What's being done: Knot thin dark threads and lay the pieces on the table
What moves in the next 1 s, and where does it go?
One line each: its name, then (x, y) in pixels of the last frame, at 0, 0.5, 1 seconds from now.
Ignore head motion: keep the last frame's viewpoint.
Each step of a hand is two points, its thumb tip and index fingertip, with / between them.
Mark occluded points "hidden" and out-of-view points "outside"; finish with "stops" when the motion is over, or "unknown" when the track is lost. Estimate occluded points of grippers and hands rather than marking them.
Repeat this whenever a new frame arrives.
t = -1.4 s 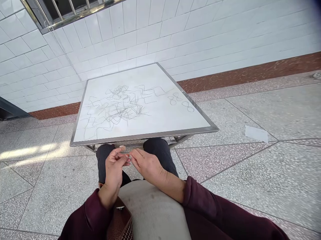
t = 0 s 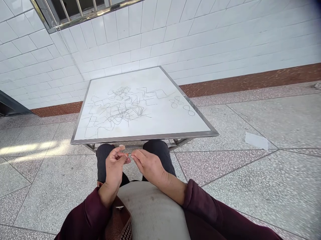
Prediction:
left hand: (128, 153)/(124, 148) (125, 152)/(122, 147) (137, 160)/(129, 144)

